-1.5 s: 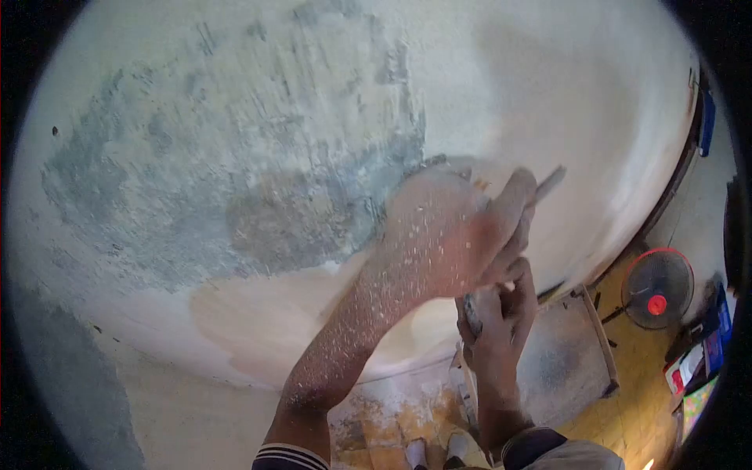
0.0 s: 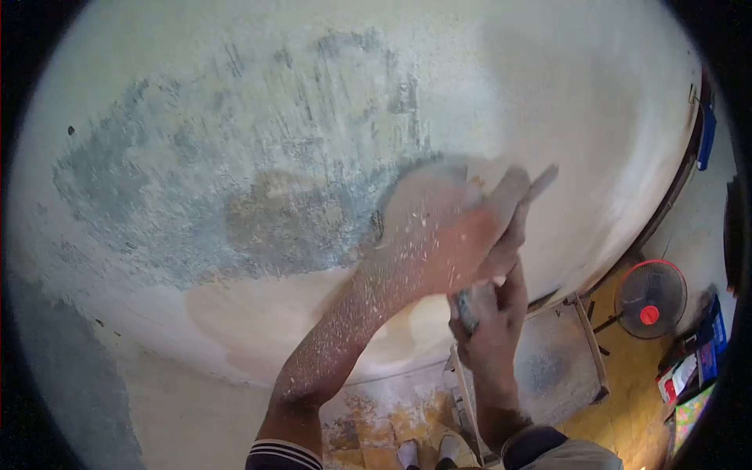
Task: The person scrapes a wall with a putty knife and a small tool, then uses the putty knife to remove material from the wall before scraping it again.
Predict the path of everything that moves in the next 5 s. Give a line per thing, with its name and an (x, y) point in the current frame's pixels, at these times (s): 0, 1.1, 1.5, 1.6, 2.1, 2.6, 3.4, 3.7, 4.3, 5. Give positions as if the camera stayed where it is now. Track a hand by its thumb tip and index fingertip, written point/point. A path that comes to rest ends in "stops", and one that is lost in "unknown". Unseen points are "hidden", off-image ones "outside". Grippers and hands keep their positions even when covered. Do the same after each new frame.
putty knife with green-black handle: (464, 302) (472, 312) (474, 298) (470, 302) (473, 299) (474, 291) (484, 268) (476, 360) (450, 410) (436, 428)
small gray metal scraper with tubular handle: (538, 186) (533, 207) (546, 182) (542, 193) (551, 186) (547, 174) (563, 139) (487, 306) (400, 433) (424, 449)
left hand: (501, 241)/(494, 212) (510, 232)/(505, 208) (506, 220)/(508, 202) (508, 223)/(515, 203) (505, 226)/(519, 194) (508, 223)/(511, 187) (531, 185)/(531, 146) (483, 321)/(485, 299) (422, 435)/(414, 425) (441, 460)/(437, 448)
right hand: (467, 282)/(483, 290) (478, 286)/(492, 289) (483, 268)/(496, 276) (483, 273)/(495, 281) (488, 268)/(500, 279) (489, 263)/(503, 271) (492, 232)/(507, 244) (468, 363)/(475, 356) (451, 434)/(449, 425) (455, 452)/(451, 430)

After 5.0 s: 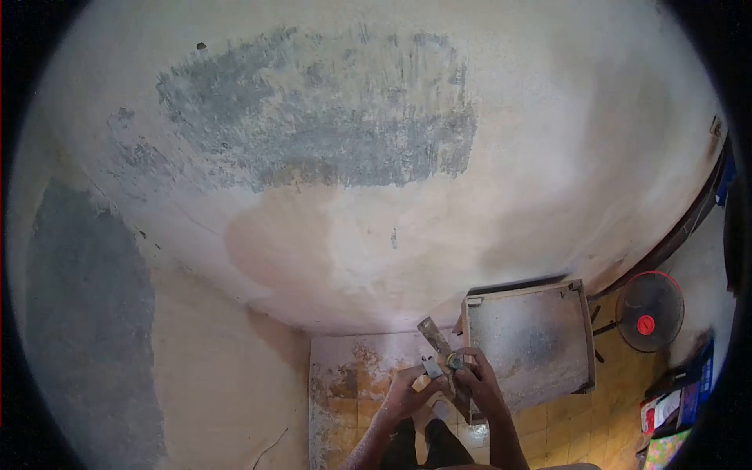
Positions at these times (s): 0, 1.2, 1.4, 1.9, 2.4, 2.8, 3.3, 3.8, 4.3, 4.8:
putty knife with green-black handle: (444, 347) (511, 219) (506, 206) (504, 213) (508, 197) (506, 198) (503, 194) (496, 199) (489, 197) (487, 192)
small gray metal scraper with tubular handle: (430, 368) (549, 162) (544, 146) (550, 154) (559, 137) (551, 138) (546, 135) (541, 145) (544, 140) (549, 133)
left hand: (442, 381)/(441, 369) (532, 176)/(524, 158) (527, 163)/(514, 146) (524, 165)/(514, 152) (528, 157)/(519, 141) (524, 158)/(513, 146) (526, 145)/(515, 134) (521, 153)/(509, 144) (525, 150)/(512, 135) (523, 142)/(510, 126)
right hand: (457, 372)/(456, 353) (497, 209)/(504, 208) (497, 196)/(502, 201) (494, 203)/(500, 213) (497, 192)/(505, 197) (493, 189)/(503, 191) (489, 192)/(500, 197) (486, 186)/(497, 192) (488, 183)/(503, 185) (493, 171)/(509, 175)

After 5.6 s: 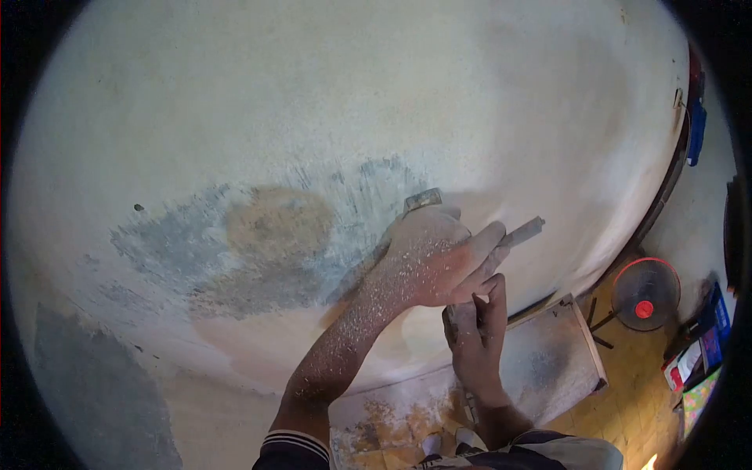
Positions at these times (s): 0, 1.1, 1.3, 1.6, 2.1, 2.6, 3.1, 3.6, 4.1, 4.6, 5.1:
putty knife with green-black handle: (456, 309) (462, 295) (466, 263) (439, 379) (445, 400) (448, 408) (450, 383) (430, 308) (421, 279) stops
small gray metal scraper with tubular handle: (521, 234) (513, 208) (520, 150) (427, 346) (391, 425) (392, 432) (431, 416) (476, 334) (484, 296) (481, 305) (477, 305)
left hand: (494, 257)/(477, 233) (496, 225)/(472, 197) (495, 203)/(475, 178) (428, 351)/(433, 333) (399, 424)/(402, 420) (402, 436)/(407, 433) (439, 411)/(441, 401) (467, 341)/(466, 331) (471, 307)/(464, 303) (469, 310)/(460, 306) (464, 317)/(461, 308)
right hand: (462, 290)/(468, 294) (449, 280)/(458, 278) (452, 255)/(461, 247) (445, 378)/(446, 384) (451, 416)/(449, 402) (445, 426)/(445, 415) (447, 398)/(456, 381) (454, 348)/(450, 332) (444, 332)/(445, 318) (442, 336)/(444, 323) (440, 340)/(444, 330)

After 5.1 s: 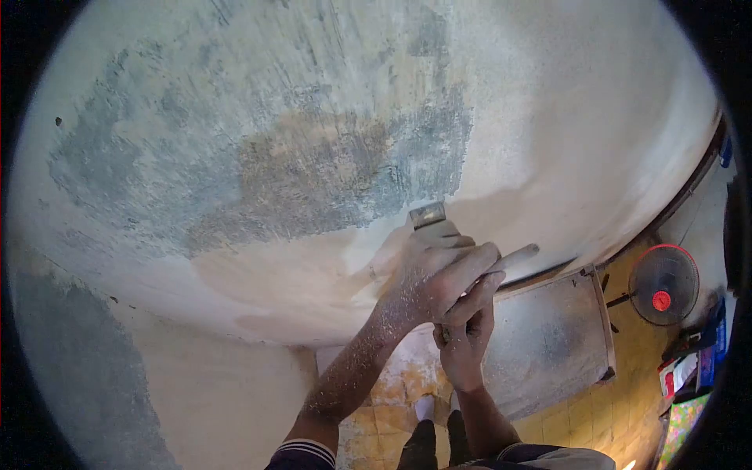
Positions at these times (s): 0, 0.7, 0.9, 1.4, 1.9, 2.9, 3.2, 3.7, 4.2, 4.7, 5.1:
putty knife with green-black handle: (430, 217) (447, 204) (445, 203) (449, 205) (450, 205) (499, 297) (505, 302) (509, 292) (516, 291) (518, 289) (529, 273)
small gray metal scraper with tubular handle: (513, 258) (514, 283) (523, 278) (553, 253) (549, 249) (555, 222) (557, 228) (561, 214) (567, 210) (572, 198) (585, 170)
left hand: (493, 274)/(490, 261) (506, 273)/(503, 251) (514, 275)/(508, 252) (516, 262)/(505, 252) (519, 263)/(504, 254) (519, 246)/(506, 234) (531, 245)/(516, 235) (534, 236)/(520, 223) (538, 230)/(524, 216) (547, 223)/(528, 211) (555, 202)/(538, 192)
right hand: (452, 303)/(458, 289) (474, 299)/(491, 274) (466, 303)/(487, 278) (474, 297)/(490, 295) (475, 298)/(491, 304) (479, 284)/(495, 299) (480, 289)/(497, 302) (485, 279)/(498, 292) (490, 277)/(500, 289) (495, 278)/(505, 291) (513, 258)/(525, 277)

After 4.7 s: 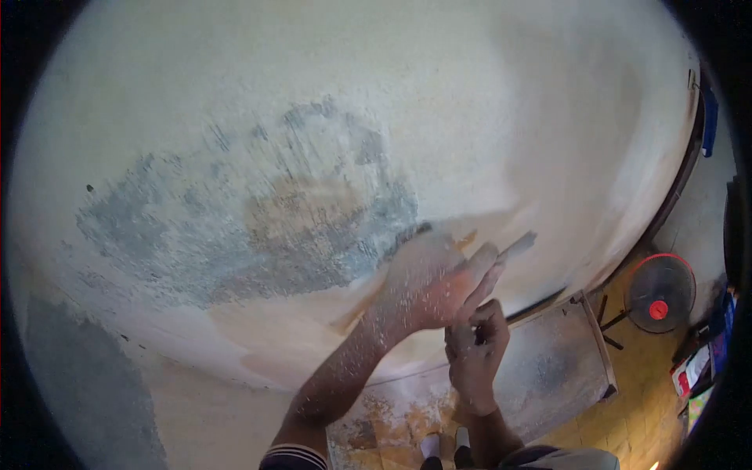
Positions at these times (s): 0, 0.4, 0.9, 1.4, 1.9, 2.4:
putty knife with green-black handle: (474, 329) (479, 315) (484, 307) (481, 274) (444, 406) (375, 425)
small gray metal scraper with tubular handle: (516, 248) (525, 222) (528, 209) (542, 160) (364, 425) outside
left hand: (493, 273)/(478, 265) (496, 256)/(483, 248) (493, 252)/(483, 238) (510, 207)/(487, 195) (380, 437)/(378, 426) outside
right hand: (454, 321)/(466, 331) (464, 304)/(478, 319) (464, 299)/(477, 310) (461, 268)/(475, 275) (459, 416)/(456, 407) (389, 444)/(387, 429)

